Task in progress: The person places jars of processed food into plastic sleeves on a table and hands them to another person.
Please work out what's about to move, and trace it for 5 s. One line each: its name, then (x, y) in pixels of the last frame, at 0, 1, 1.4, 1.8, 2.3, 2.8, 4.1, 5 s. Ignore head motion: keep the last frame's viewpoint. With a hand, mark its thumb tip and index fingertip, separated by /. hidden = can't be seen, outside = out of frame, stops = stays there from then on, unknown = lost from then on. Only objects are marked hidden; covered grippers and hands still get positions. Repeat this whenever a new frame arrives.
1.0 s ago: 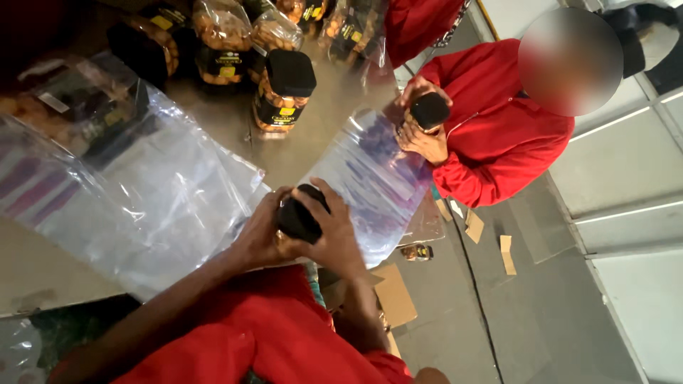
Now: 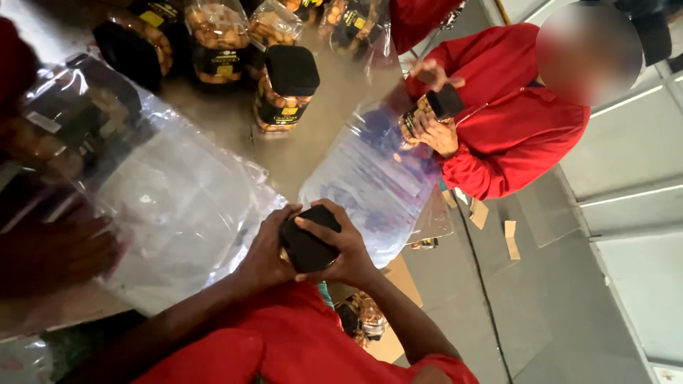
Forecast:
clear snack jar with black lid: (308, 241) (316, 232) (315, 224) (315, 225) (316, 221) (313, 219) (313, 228) (307, 273)
clear plastic sleeve: (144, 176) (144, 176) (144, 176) (144, 176) (144, 176) (144, 176) (144, 176) (134, 188)
left hand: (310, 273)/(295, 207) (314, 254)/(294, 206) (323, 251)/(301, 192) (316, 258)/(309, 192) (317, 254)/(309, 187) (308, 254)/(305, 181) (306, 263)/(299, 218) (226, 298)/(227, 282)
right hand: (298, 281)/(300, 221) (290, 259)/(316, 206) (316, 254)/(332, 192) (310, 256)/(328, 193) (359, 239)/(338, 181) (309, 248)/(323, 199) (315, 234)/(309, 216) (328, 281)/(307, 251)

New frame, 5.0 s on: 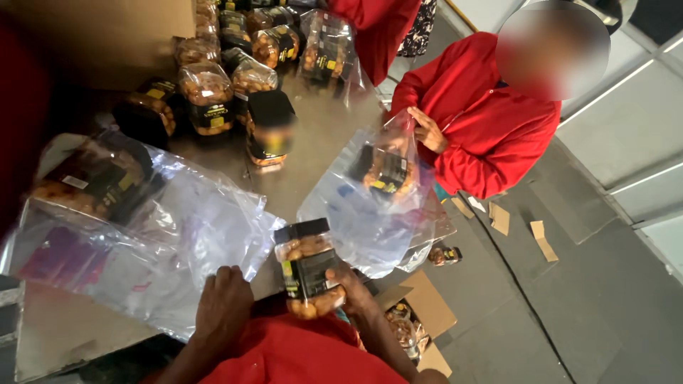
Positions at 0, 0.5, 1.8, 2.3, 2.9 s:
clear snack jar with black lid: (309, 269) (280, 276) (183, 215) (153, 205) (139, 210)
left hand: (243, 304)/(242, 290) (233, 290)/(234, 244) (252, 301)/(252, 251) (255, 305)/(259, 256) (249, 312)/(257, 260)
right hand: (331, 274)/(311, 255) (287, 276)/(281, 244) (187, 242)/(172, 218) (194, 264)/(170, 237) (286, 228)/(291, 209)

